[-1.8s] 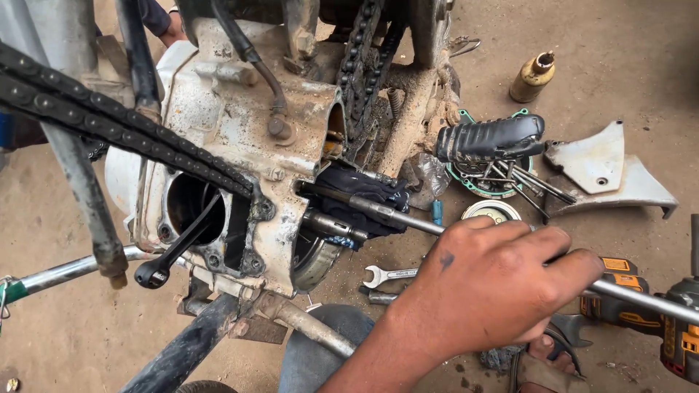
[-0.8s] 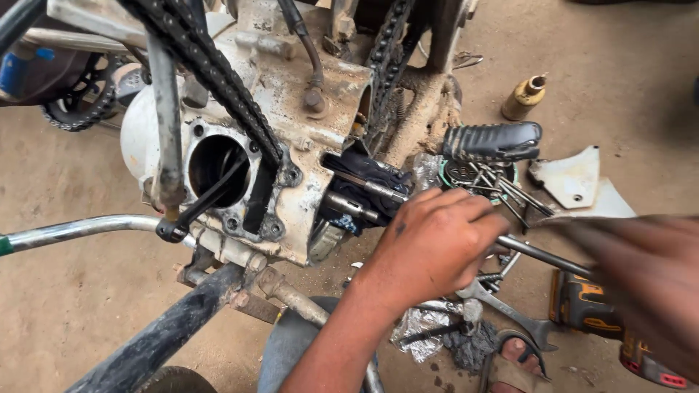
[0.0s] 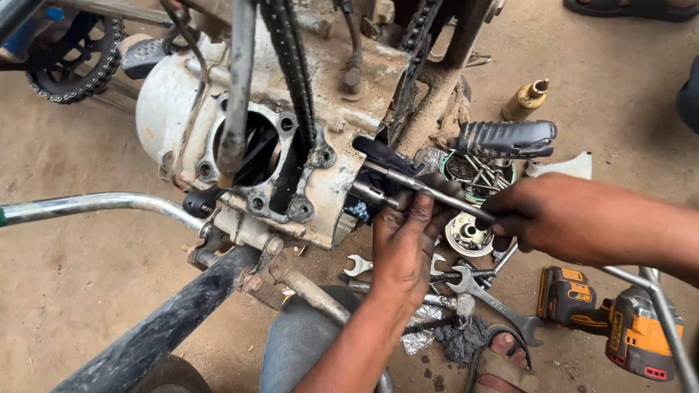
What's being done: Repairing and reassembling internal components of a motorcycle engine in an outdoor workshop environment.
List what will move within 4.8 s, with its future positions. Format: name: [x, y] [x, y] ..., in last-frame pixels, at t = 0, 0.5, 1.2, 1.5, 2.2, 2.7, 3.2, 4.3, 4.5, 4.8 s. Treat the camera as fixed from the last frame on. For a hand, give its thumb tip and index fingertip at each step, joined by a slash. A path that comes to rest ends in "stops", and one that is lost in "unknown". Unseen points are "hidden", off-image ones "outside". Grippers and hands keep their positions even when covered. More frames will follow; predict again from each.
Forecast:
T-handle socket wrench: [508, 225] [499, 228] [501, 235] [502, 228] [495, 245] [486, 232] [472, 230] hidden hidden hidden
left hand: [428, 194]/[437, 181] [405, 180]/[418, 160] [398, 187]/[409, 163] [411, 186]/[411, 185] [401, 184]/[415, 169] [388, 224]/[355, 192] [373, 204]/[369, 170] [383, 218]/[337, 189] [379, 221]/[332, 192] [381, 238]/[333, 208]
right hand: [500, 231]/[492, 223] [475, 229]/[468, 217] [470, 221]/[472, 214] [448, 225]/[465, 213] [450, 225]/[454, 203] [428, 234]/[441, 205] [443, 235]/[461, 234] unknown

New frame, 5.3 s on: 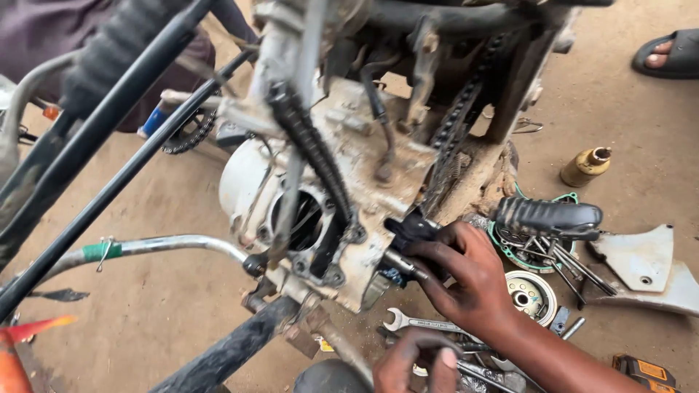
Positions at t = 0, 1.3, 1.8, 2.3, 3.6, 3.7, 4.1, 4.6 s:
dark patterned rag: [413, 235] [413, 235] [413, 235] [413, 235] [425, 240] [424, 238] [415, 249] [426, 266]
small dark bolt: hidden [507, 263] [507, 287] hidden hidden hidden hidden hidden
left hand: [447, 349]/[450, 350] outside outside outside [434, 331]/[418, 285] [434, 331]/[419, 285] [427, 330]/[407, 282] [436, 339]/[422, 305]
right hand: [413, 273]/[414, 252] [514, 245]/[516, 242] [506, 293]/[510, 284] [481, 263]/[485, 257] [428, 258]/[437, 237] [430, 258]/[438, 240] [415, 261]/[425, 236] [409, 256]/[408, 251]

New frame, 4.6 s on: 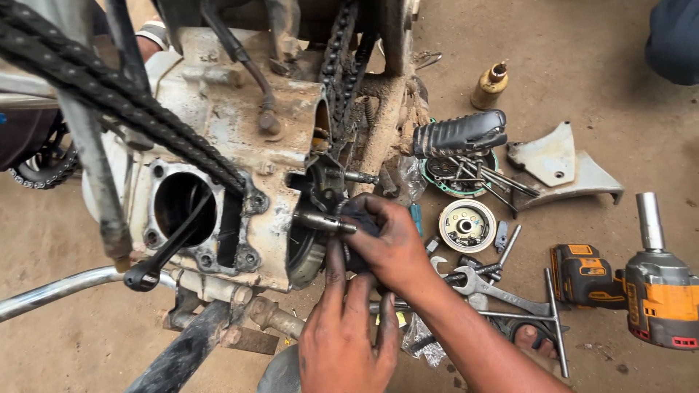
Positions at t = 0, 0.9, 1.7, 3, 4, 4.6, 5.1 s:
dark patterned rag: [358, 231] [444, 261] [437, 324] stops
black timing chain: [126, 98] [126, 98] [126, 98] [126, 98] [76, 77] [135, 118] [118, 126]
left hand: [389, 303]/[368, 273] [451, 376]/[454, 350] outside/[459, 368] [405, 320]/[403, 304] [400, 319]/[400, 310] [256, 190]/[196, 185] [223, 188]/[178, 174]
right hand: [344, 228]/[344, 223] [437, 249]/[437, 258] [416, 309]/[426, 304] [315, 246]/[296, 218] [324, 228]/[318, 199] [345, 211]/[333, 195] [353, 214]/[337, 218]

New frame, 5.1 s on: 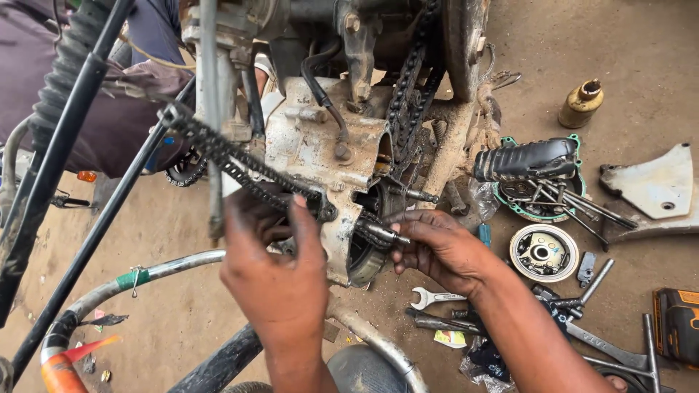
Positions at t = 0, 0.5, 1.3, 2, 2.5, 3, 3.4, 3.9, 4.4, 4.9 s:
black timing chain: [240, 164] [203, 189] [119, 242] [91, 233] [106, 232] [100, 247] [88, 257] [98, 255] [94, 259] [114, 273]
thin tie wire: hidden [194, 106] [105, 17] [136, 56] [158, 34] [219, 59] [198, 76] [196, 81] [211, 74] [182, 86]
left hand: [297, 200]/[267, 188] [279, 207]/[274, 198] [257, 218]/[264, 211] [239, 213]/[255, 211] [260, 210]/[264, 211] [263, 218]/[262, 213] [255, 222]/[258, 215] [254, 218]/[251, 207] [250, 222]/[260, 215] [255, 223]/[256, 208]
right hand: [402, 225]/[388, 227] [397, 215]/[392, 214] outside outside/[11, 69] outside/[64, 36] [104, 57]/[135, 62] [42, 50]/[85, 22] [80, 95]/[87, 113] [75, 101]/[101, 112] [38, 137]/[77, 143]

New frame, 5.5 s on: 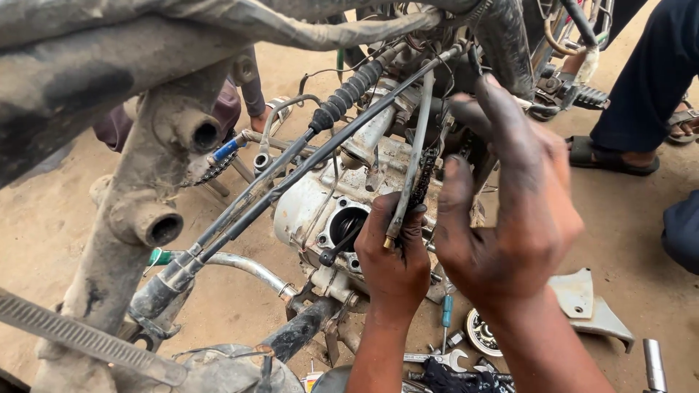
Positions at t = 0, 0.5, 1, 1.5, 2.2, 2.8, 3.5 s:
black timing chain: [422, 186] [411, 215] [421, 190] [411, 184] [426, 208] [425, 192] [441, 201]
thin tie wire: [448, 104] [440, 86] [455, 90] [459, 95] [452, 103] [442, 82] hidden
left hand: [416, 206]/[411, 202] [419, 210]/[409, 200] [410, 203]/[409, 193] [404, 205]/[406, 198] [418, 223]/[415, 218] [415, 219]/[411, 209] [420, 224]/[420, 205]
right hand: [470, 148]/[499, 93] [414, 116]/[468, 81] [447, 122]/[481, 78] [497, 91]/[492, 51] [437, 69]/[386, 79] [436, 66]/[437, 47] unknown

